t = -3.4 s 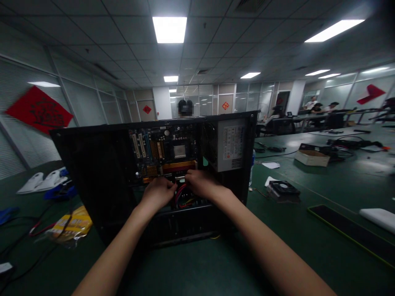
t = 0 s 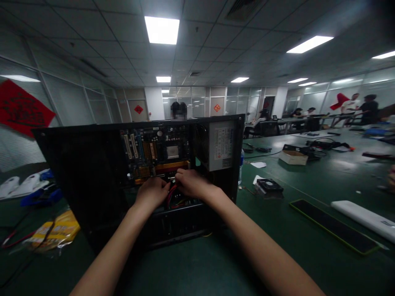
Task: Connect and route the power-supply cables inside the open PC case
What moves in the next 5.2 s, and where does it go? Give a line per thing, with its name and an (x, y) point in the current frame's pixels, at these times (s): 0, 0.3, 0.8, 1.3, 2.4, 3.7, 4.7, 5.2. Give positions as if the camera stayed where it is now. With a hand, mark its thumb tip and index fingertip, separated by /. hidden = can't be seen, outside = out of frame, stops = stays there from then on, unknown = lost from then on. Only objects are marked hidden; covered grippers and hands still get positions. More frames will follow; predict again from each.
left hand: (171, 184)/(169, 191) (170, 183)/(170, 189) (169, 184)/(169, 190) (169, 185)/(169, 190) (170, 186)/(172, 185) (175, 190)/(178, 191) (181, 189)/(177, 195) (182, 188)/(177, 194)
right hand: (180, 184)/(178, 184) (177, 183)/(175, 181) (176, 180)/(175, 180) (174, 179)/(174, 178) (177, 185)/(173, 186) (179, 187)/(174, 190) (361, 233)/(387, 260) (357, 233)/(387, 257)

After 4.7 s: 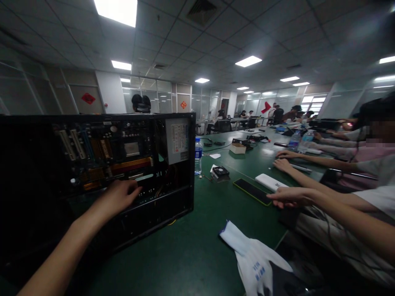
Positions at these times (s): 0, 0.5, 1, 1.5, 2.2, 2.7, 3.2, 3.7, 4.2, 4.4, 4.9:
multicolored power-supply cable bundle: (139, 191) (139, 192) (140, 192) (138, 192) (132, 191) (136, 189) (126, 171) (129, 171) (123, 177) (125, 179) (131, 182)
left hand: (143, 188)/(138, 196) (143, 188)/(139, 195) (143, 189)/(139, 196) (141, 189)/(138, 196) (133, 183)/(132, 189) (137, 183)/(136, 187) (112, 164)/(124, 168) (111, 168)/(122, 160) (127, 176)/(132, 164) (131, 177)/(138, 168) (128, 176)/(131, 174)

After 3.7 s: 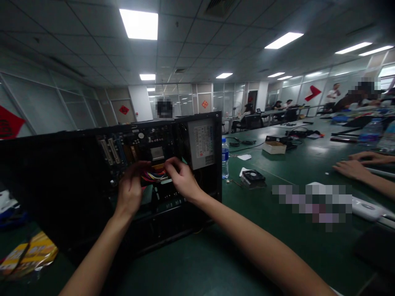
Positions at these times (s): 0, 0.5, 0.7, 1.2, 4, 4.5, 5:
multicolored power-supply cable bundle: (154, 175) (150, 180) (152, 182) (157, 184) (162, 188) stops
left hand: (139, 171)/(148, 164) (154, 179)/(157, 167) (157, 180)/(163, 171) (154, 179)/(157, 176) (159, 187)/(159, 194) (160, 185)/(159, 195) unknown
right hand: (166, 163)/(164, 167) (155, 178)/(153, 179) (162, 179)/(152, 171) (166, 176)/(166, 176) (274, 165)/(271, 175) (284, 178)/(278, 184) (293, 178)/(287, 184)

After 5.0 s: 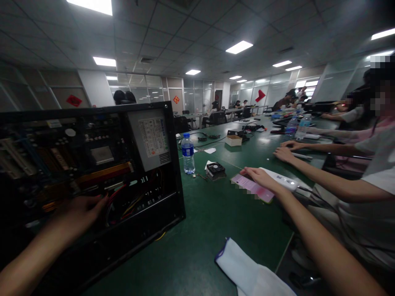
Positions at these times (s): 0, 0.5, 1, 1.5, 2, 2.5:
multicolored power-supply cable bundle: (112, 200) (112, 200) (111, 199) (110, 201) (106, 202) (104, 205)
right hand: (244, 169)/(241, 175) (258, 183)/(253, 181) (263, 190)/(257, 185) (262, 185)/(259, 184) (169, 221)/(165, 220) unknown

